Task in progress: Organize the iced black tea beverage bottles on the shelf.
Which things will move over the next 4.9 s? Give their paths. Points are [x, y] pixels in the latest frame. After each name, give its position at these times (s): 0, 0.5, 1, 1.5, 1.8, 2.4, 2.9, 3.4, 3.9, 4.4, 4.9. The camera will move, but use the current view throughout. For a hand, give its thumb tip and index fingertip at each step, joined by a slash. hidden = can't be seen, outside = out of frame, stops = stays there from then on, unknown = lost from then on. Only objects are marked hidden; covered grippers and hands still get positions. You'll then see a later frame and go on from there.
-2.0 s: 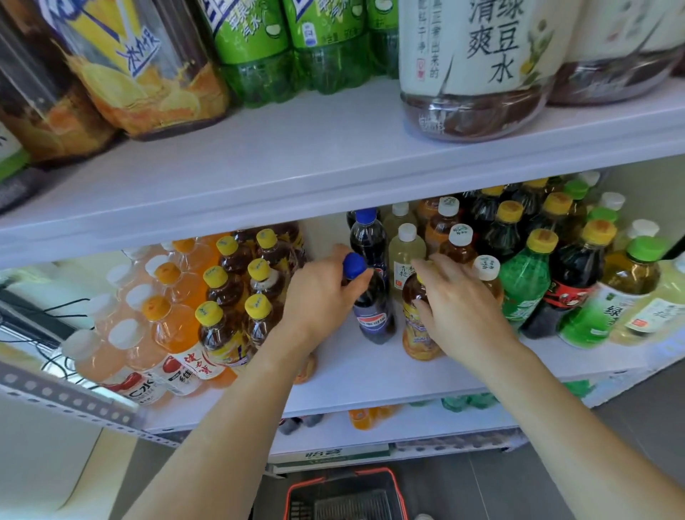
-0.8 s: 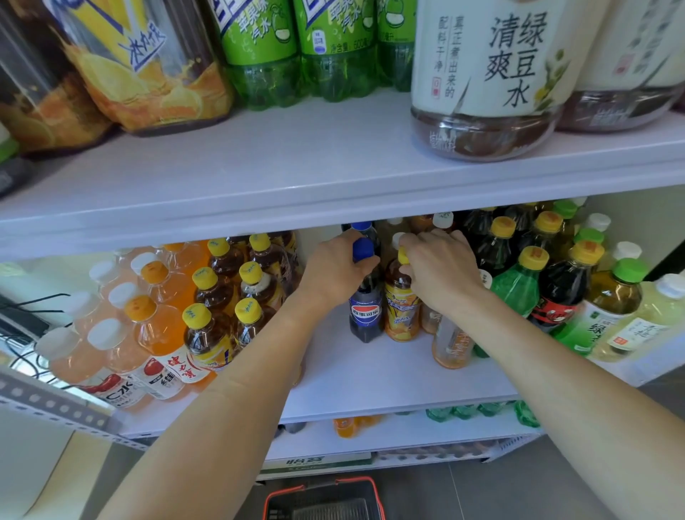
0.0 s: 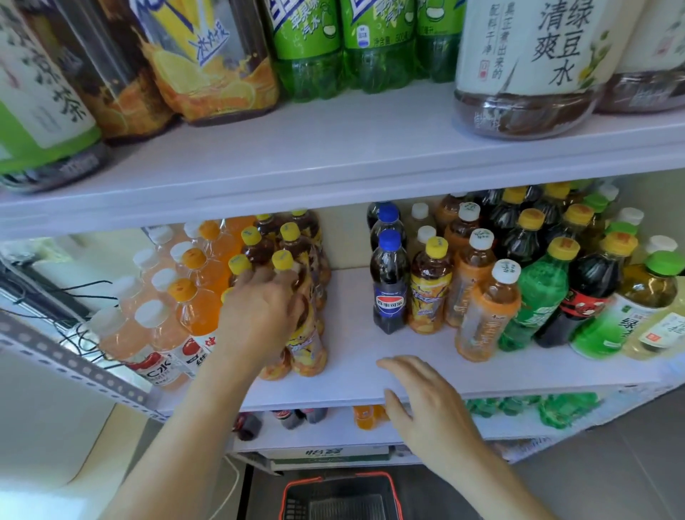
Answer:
iced black tea bottle with yellow cap: [273, 348] [327, 358] [342, 373] [354, 366] [347, 347] [334, 347] [338, 355] [324, 352] [345, 350] [355, 334] [350, 281]
left hand: [296, 292]/[293, 277] [312, 291]/[300, 307] [277, 248]/[287, 283] [272, 254]/[290, 282] [279, 260]/[283, 281] [259, 267]/[261, 293] [256, 281]/[263, 283] [243, 279]/[253, 294] [266, 292]/[277, 285] [323, 295]/[315, 290] [344, 250]/[329, 243]
right hand: [385, 388]/[376, 359] [335, 413]/[342, 351] [366, 420]/[355, 392] [412, 399]/[379, 360] [417, 388]/[396, 353] [406, 398]/[393, 343] [424, 354]/[369, 386] [389, 409]/[382, 344] [425, 346]/[379, 380] [413, 345]/[403, 332] [435, 273]/[431, 232]

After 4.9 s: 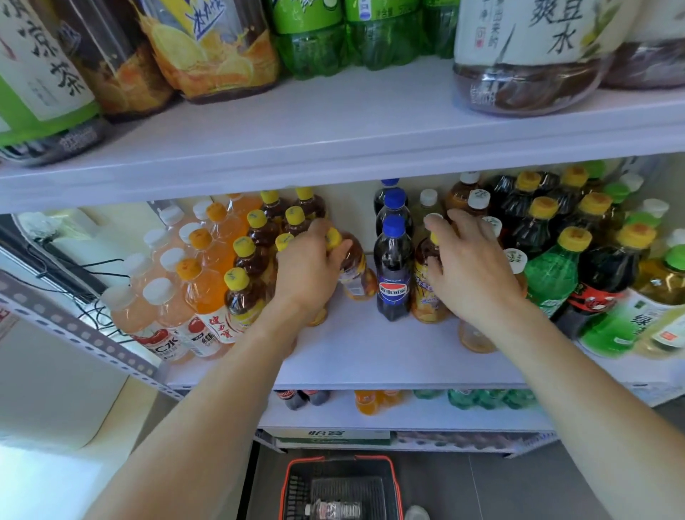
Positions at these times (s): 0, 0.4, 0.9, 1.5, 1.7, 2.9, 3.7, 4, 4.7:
iced black tea bottle with yellow cap: [350, 266] [362, 236] [361, 231] stops
iced black tea bottle with torn label: [289, 252] [289, 252] [289, 252] [289, 252] [303, 297] [312, 348] [325, 344] [328, 346] [352, 346]
left hand: [345, 235]/[331, 227] [357, 208]/[347, 204] [349, 220]/[345, 193] [299, 266]/[302, 238] [318, 295]/[313, 274] [266, 256]/[274, 249] [296, 287]/[295, 255] [286, 276]/[303, 261] [303, 303]/[309, 274]
right hand: [437, 260]/[435, 219] [448, 266]/[432, 221] [442, 254]/[431, 216] [400, 297]/[394, 291] [382, 331]/[374, 319] [342, 380]/[334, 347] [344, 366]/[321, 382] [337, 379]/[325, 364] [358, 402]/[374, 348]

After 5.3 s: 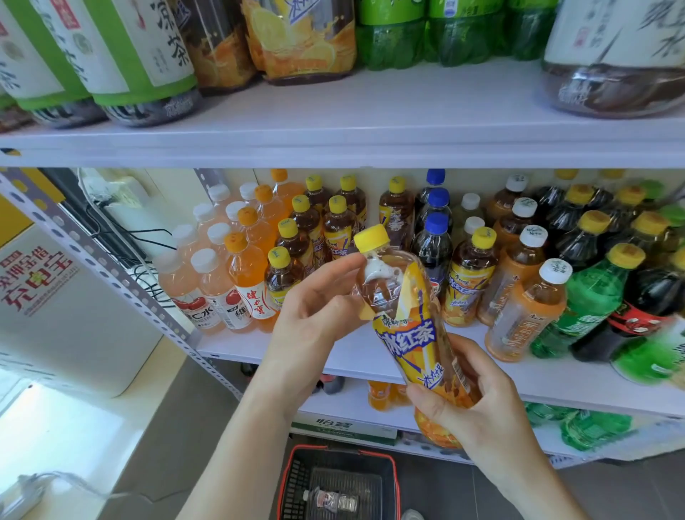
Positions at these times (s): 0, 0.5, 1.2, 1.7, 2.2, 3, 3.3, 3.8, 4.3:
iced black tea bottle with torn label: [415, 338] [414, 346] [359, 469] [345, 470] [366, 517] [351, 490] stops
iced black tea bottle with yellow cap: [339, 227] [339, 227] [339, 227] [339, 227] [339, 227] [339, 227] [339, 227] [339, 227] [348, 250]
left hand: [362, 301]/[370, 262] [421, 331]/[384, 294] [344, 507]/[344, 470] [329, 473]/[338, 460] [357, 497]/[358, 519] [340, 499]/[349, 491] [310, 433]/[305, 460] [317, 286]/[324, 254] [347, 230]/[346, 206]
right hand: [407, 394]/[422, 342] [416, 405]/[444, 355] outside/[335, 515] outside [359, 514]/[354, 498] [371, 481]/[358, 478] [382, 440]/[375, 437] [431, 324]/[423, 293] [422, 269]/[433, 222]

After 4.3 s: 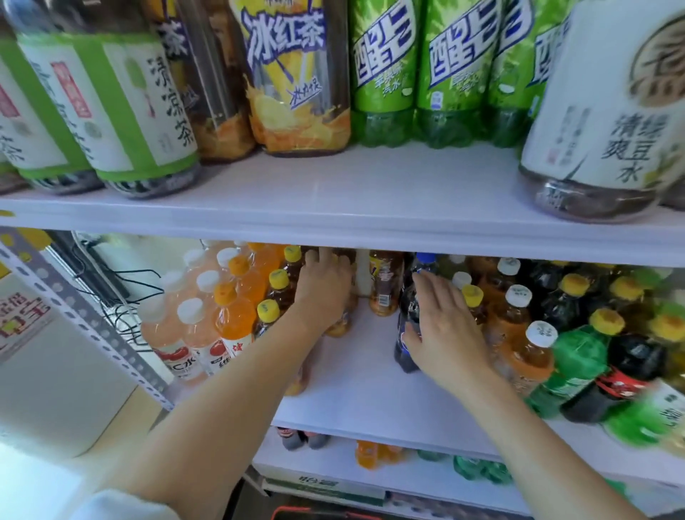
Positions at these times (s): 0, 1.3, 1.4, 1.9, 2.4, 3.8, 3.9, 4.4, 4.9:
iced black tea bottle with yellow cap: [338, 306] [347, 402] [351, 414] [368, 379] [369, 375] [377, 383] [374, 381] [360, 382] [327, 382]
left hand: [337, 283]/[337, 258] [334, 282]/[349, 302] [341, 295]/[355, 316] [335, 304]/[347, 289] [355, 335]/[330, 294] [354, 349]/[337, 301] [348, 335]/[341, 297] [318, 340]/[329, 301] [306, 340]/[292, 277]
right hand: [412, 327]/[422, 280] [321, 456]/[312, 417] [326, 468]/[304, 428] [409, 456]/[376, 401] [398, 455]/[412, 390] [438, 421]/[375, 433] [436, 406]/[394, 404] [434, 404]/[385, 411] [391, 438]/[364, 414]

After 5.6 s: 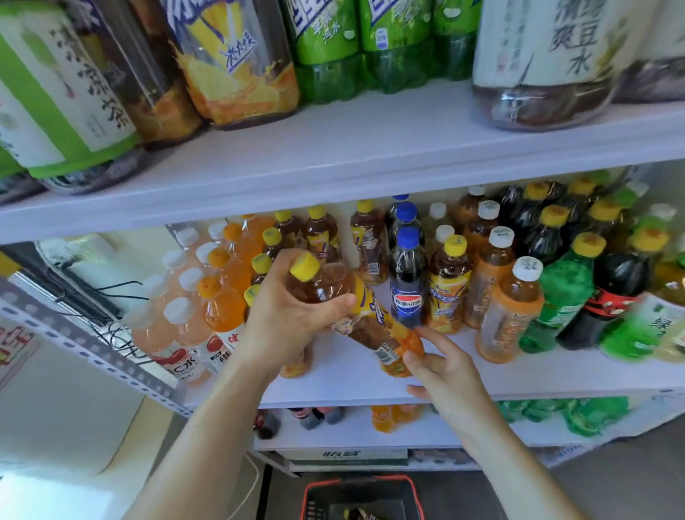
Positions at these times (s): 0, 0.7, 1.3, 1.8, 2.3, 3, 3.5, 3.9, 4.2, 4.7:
iced black tea bottle with yellow cap: [359, 311] [373, 264] [367, 264] stops
iced black tea bottle with yellow cap: [322, 235] [322, 235] [331, 257] [335, 295] [334, 351] [334, 359] [338, 349] [341, 333] [351, 300] [373, 292]
left hand: [360, 299]/[325, 258] [383, 262]/[363, 225] [326, 243]/[316, 216] [326, 245]/[316, 242] [262, 269]/[271, 280] [254, 271]/[271, 283] [271, 269]/[271, 297] [301, 259]/[297, 275] [346, 256]/[331, 260] [379, 252]/[368, 244]
right hand: [403, 353]/[409, 329] [408, 286]/[408, 239] [403, 310]/[405, 263] [401, 340]/[411, 308] [394, 390]/[376, 371] [390, 375]/[360, 379] [372, 409]/[386, 350] [380, 390]/[391, 342] [404, 400]/[400, 377] [397, 413]/[390, 407]

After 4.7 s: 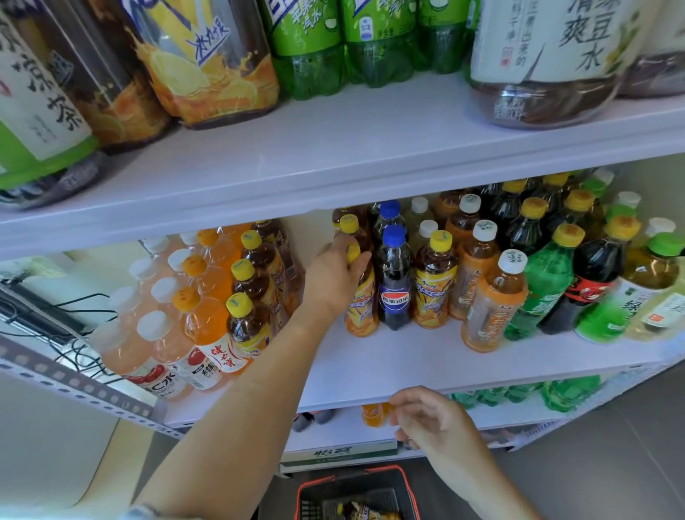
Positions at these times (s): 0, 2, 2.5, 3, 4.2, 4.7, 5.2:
iced black tea bottle with yellow cap: [361, 292] [346, 288] stops
iced black tea bottle with yellow cap: [252, 333] [317, 397] [312, 405] [301, 406] [373, 321] [357, 325] [357, 325]
iced black tea bottle with yellow cap: [254, 287] [254, 287] [254, 287] hidden [263, 314] [258, 358] [293, 383]
left hand: [366, 251]/[353, 243] [223, 294]/[233, 312] [244, 314]/[243, 337] [235, 295]/[243, 307] [264, 282]/[259, 263] [236, 285]/[234, 300] [228, 269]/[232, 305]

